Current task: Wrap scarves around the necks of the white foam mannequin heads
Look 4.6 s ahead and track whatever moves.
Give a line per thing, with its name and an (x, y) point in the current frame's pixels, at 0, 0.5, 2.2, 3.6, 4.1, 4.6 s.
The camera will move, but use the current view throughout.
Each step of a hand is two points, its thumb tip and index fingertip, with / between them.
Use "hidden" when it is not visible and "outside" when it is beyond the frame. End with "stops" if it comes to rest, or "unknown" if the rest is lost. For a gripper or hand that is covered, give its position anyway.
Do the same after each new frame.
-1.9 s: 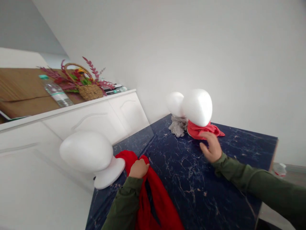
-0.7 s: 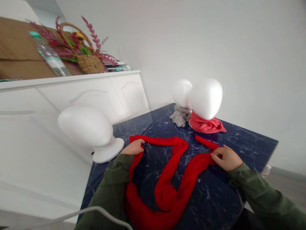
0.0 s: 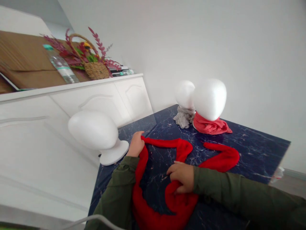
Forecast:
long red scarf: (178, 197) (189, 193) (198, 174) hidden hidden (222, 224)
white foam mannequin head: (97, 134) (97, 134) (96, 135) (163, 135) stops
left hand: (140, 140)/(143, 133) (125, 133)/(128, 124) (109, 156)/(103, 146) (175, 160)/(167, 148) outside/(217, 222) (192, 216)/(187, 201)
right hand: (176, 191)/(171, 182) (232, 145)/(227, 136) (190, 133)/(190, 140) unknown

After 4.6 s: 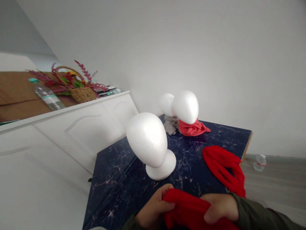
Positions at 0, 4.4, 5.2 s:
long red scarf: (201, 208) (169, 170) (162, 162)
left hand: (176, 207)/(174, 198) (153, 179)/(162, 168) (143, 167)/(146, 164)
right hand: (208, 221)/(199, 227) (183, 154)/(186, 155) (173, 154)/(172, 153)

